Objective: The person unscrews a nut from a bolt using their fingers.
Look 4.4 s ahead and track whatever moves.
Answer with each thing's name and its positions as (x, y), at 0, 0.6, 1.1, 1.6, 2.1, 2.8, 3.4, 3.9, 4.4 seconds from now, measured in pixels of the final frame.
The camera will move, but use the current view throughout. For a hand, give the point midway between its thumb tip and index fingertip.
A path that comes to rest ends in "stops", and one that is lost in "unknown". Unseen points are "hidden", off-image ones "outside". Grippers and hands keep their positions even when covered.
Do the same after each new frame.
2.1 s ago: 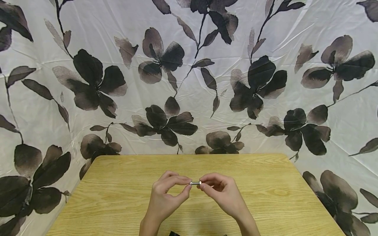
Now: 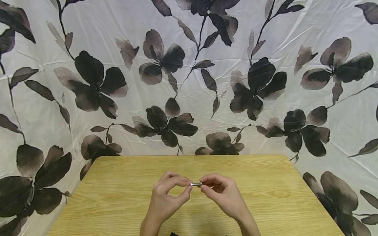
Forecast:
silver metal bolt: (196, 184) (195, 185) (195, 184) (195, 185) (195, 185) (192, 182) (189, 180) (190, 183) (189, 184)
left hand: (186, 185) (185, 185) (185, 185) (185, 185) (185, 185) (183, 182) (179, 180) (180, 183) (180, 184)

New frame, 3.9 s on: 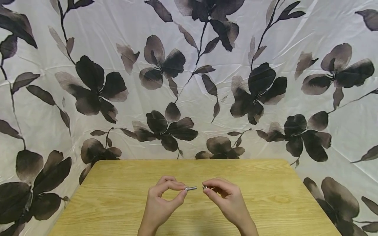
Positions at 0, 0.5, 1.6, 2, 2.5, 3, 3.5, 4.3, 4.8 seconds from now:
silver metal bolt: (191, 189) (190, 190) (188, 195) (189, 198) (191, 202) (191, 204) (192, 206) stops
silver hex nut: (205, 187) (205, 189) (204, 194) (204, 197) (203, 202) (202, 204) (202, 207) stops
left hand: (181, 188) (180, 190) (180, 196) (182, 197) (183, 202) (184, 204) (184, 206) stops
right hand: (199, 186) (199, 187) (197, 193) (196, 196) (196, 200) (195, 204) (195, 206) stops

